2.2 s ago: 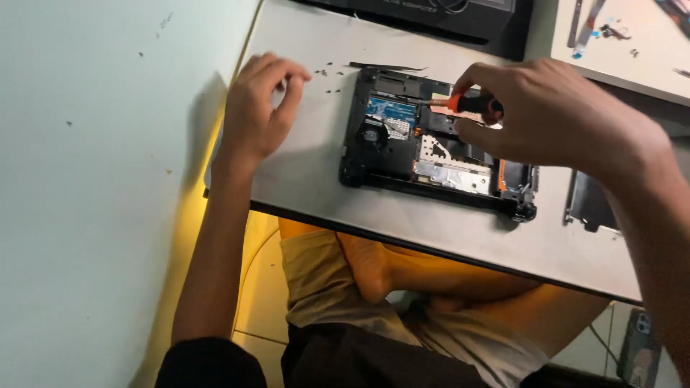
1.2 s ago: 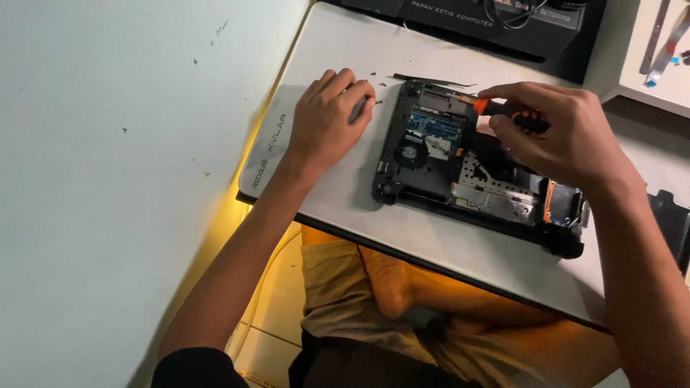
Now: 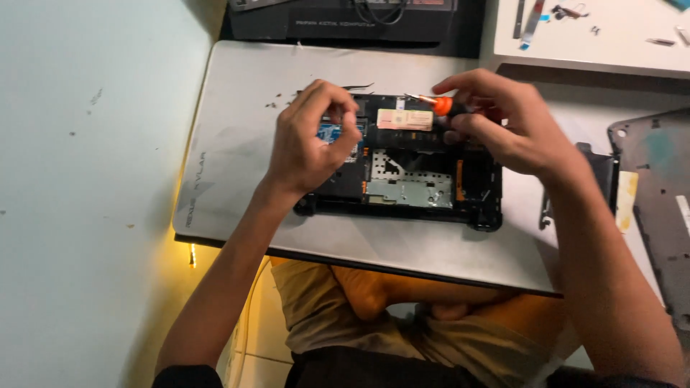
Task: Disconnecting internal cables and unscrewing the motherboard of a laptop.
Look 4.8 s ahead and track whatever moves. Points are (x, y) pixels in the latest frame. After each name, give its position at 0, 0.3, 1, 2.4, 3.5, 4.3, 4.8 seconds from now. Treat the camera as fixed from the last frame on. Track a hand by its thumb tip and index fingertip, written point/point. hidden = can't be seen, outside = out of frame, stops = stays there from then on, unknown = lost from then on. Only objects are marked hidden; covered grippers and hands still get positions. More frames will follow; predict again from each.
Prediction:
orange and black screwdriver: (454, 109) (476, 105) (489, 106) (478, 105) (499, 106) (493, 116) (492, 121)
small black screw: (381, 96) (431, 85) (437, 96) (430, 90) hidden hidden hidden
left hand: (351, 119)/(351, 116) (432, 99)/(424, 92) (427, 99)/(440, 82) (425, 92)/(428, 81) (460, 148)/(469, 126) (456, 146)/(464, 131) (460, 155)/(468, 140)
right hand: (461, 120)/(439, 94) (486, 116)/(463, 107) (499, 120)/(477, 95) (480, 116)/(460, 87) (486, 133)/(504, 78) (479, 139)/(498, 91) (473, 117)/(518, 120)

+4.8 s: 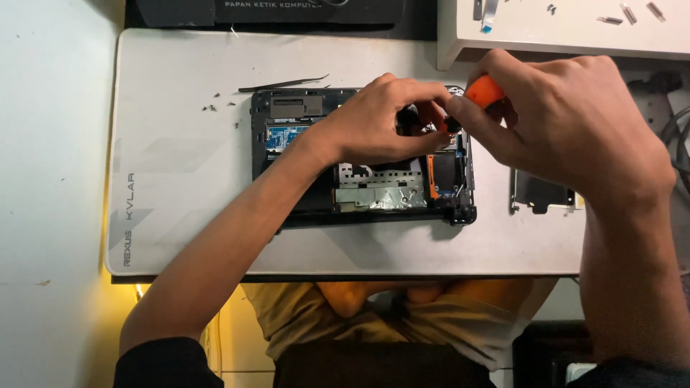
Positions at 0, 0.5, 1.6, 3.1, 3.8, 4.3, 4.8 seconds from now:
orange and black screwdriver: (474, 99) (457, 93) (439, 101) (447, 95) (444, 106) (441, 69) (178, 224)
left hand: (443, 143)/(451, 124) (436, 135)/(448, 125) (423, 143)/(427, 135) (443, 139)/(451, 123) (403, 107)/(423, 111) (411, 87)/(413, 85) (163, 173)/(164, 199)
right hand: (454, 95)/(504, 97) (440, 103)/(477, 78) (434, 90)/(472, 96) (438, 98)/(481, 80) (442, 116)/(469, 102) (449, 81)/(469, 53) (344, 143)/(347, 145)

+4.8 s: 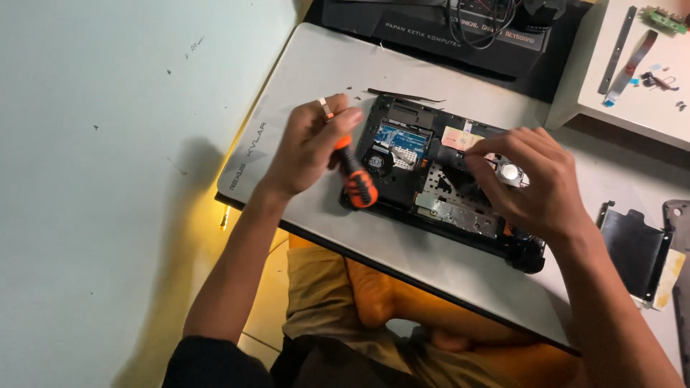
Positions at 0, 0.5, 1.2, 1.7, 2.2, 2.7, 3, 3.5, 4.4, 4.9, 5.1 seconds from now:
orange and black screwdriver: (347, 160) (328, 178) (323, 157) stops
black curved tweezers: (404, 95) (419, 118) (598, 147) (605, 206) (582, 220) (584, 233) (583, 237) (581, 239) (586, 233) stops
left hand: (354, 120)/(337, 141) (328, 141)/(307, 149) (587, 163)/(570, 160) (531, 186)/(532, 184) (529, 187)/(530, 187) (529, 186)/(532, 185) (520, 187)/(530, 185) (517, 195)/(526, 192) (517, 198)/(526, 192) (519, 194)/(530, 194) (522, 193)/(530, 192)
right hand: (472, 160)/(476, 162) (451, 118)/(450, 116) (655, 172)/(638, 125) (588, 212)/(592, 192) (561, 223)/(561, 204) (565, 221)/(560, 211) (564, 223)/(556, 212) (563, 224)/(555, 213) (565, 222)/(559, 208) (562, 220)/(556, 210) (564, 220)/(556, 204)

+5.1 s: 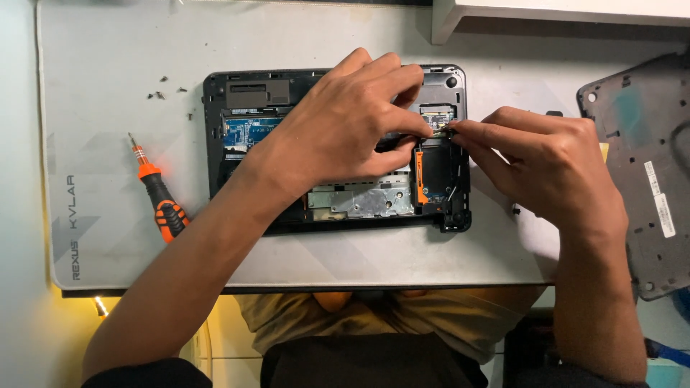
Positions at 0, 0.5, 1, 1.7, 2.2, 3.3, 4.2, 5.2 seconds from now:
black curved tweezers: (496, 152) (497, 150) (490, 129) (492, 143) (484, 152) (467, 152) (479, 142) (488, 137)
left hand: (411, 136)/(419, 131) (415, 135)/(416, 132) (421, 126)/(400, 141) (411, 141)/(405, 135) (412, 133)/(404, 133) (402, 138)/(419, 135) stops
right hand: (470, 142)/(456, 128) (469, 154)/(483, 113) (470, 128)/(473, 108) (470, 136)/(469, 120) (449, 161)/(459, 124) (452, 138)/(448, 134) (442, 136)/(442, 128) (448, 133)/(449, 122)

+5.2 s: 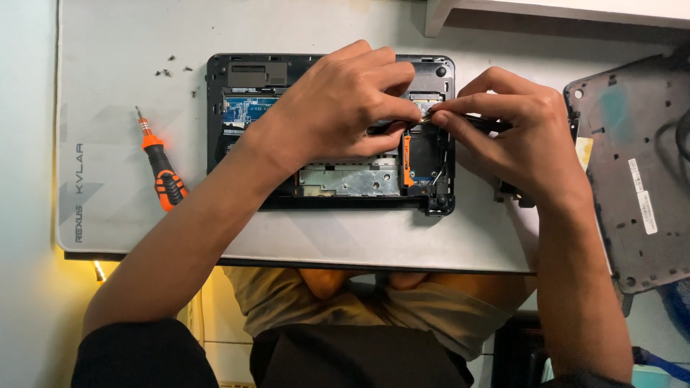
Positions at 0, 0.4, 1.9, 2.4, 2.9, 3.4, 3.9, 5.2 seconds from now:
left hand: (399, 123)/(407, 119) (399, 109)/(402, 104) (404, 123)/(403, 121) (403, 120)/(404, 119) (403, 122)/(409, 117) (407, 118)/(405, 118) (404, 126)/(393, 122) (401, 115)/(405, 110)
right hand: (440, 119)/(442, 109) (441, 124)/(446, 111) (442, 123)/(449, 115) (440, 123)/(448, 115) (447, 121)/(448, 110) (444, 123)/(446, 111) (453, 107)/(456, 96) (436, 128)/(432, 107)

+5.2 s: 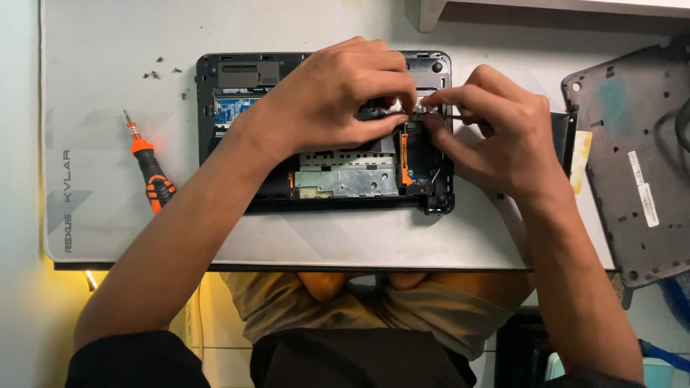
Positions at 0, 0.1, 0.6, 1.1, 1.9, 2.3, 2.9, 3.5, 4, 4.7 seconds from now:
black curved tweezers: (461, 117) (456, 122) (461, 118) (489, 110) (472, 123) (473, 125) (472, 126) stops
right hand: (431, 124)/(427, 102) (431, 126)/(427, 107) (439, 120)/(436, 104) (465, 111)/(467, 89) (441, 108)/(446, 104) (443, 108)/(447, 108) (445, 110)/(446, 111) (444, 105)/(444, 107) (442, 109)/(445, 113) (444, 110)/(446, 113)

